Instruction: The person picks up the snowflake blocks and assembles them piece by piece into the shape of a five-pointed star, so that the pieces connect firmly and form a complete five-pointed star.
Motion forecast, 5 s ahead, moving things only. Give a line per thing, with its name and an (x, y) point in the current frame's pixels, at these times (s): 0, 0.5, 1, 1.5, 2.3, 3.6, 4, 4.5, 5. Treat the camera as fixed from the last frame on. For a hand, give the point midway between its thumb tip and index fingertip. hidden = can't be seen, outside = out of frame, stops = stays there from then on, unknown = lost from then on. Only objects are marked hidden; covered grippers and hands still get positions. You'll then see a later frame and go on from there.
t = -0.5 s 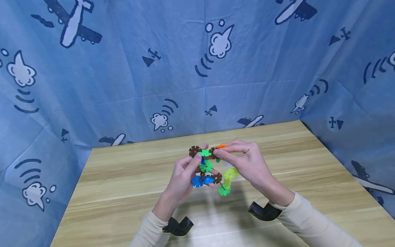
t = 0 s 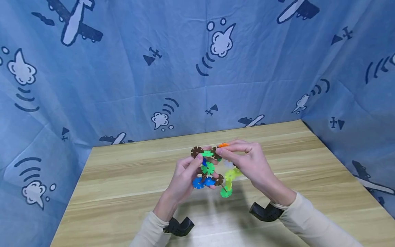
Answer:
left hand: (216, 158) (214, 151) (214, 150) (216, 158) (211, 148) (213, 149) (215, 149) (214, 152) (213, 153)
right hand: (222, 152) (221, 149) (221, 157) (221, 159) (223, 160) (221, 157) (222, 157) (226, 158) (233, 154)

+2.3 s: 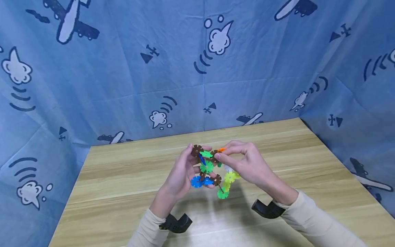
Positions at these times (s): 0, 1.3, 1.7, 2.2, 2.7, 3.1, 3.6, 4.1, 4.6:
left hand: (209, 146) (211, 147) (213, 147) (213, 151) (211, 151) (213, 154) stops
right hand: (221, 158) (219, 155) (220, 155) (224, 156) (231, 152) (231, 152) (231, 151) (228, 149) (229, 148)

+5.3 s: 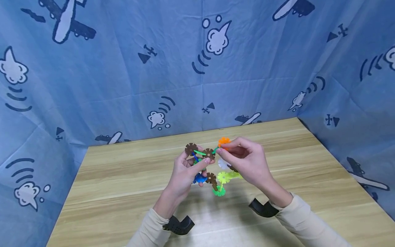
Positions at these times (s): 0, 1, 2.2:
multicolored snowflake block star assembly: (213, 169) (214, 170) (212, 155)
brown snowflake block: (209, 154) (210, 155) (216, 141)
left hand: (214, 156) (216, 155) (198, 144)
right hand: (227, 152) (229, 153) (238, 139)

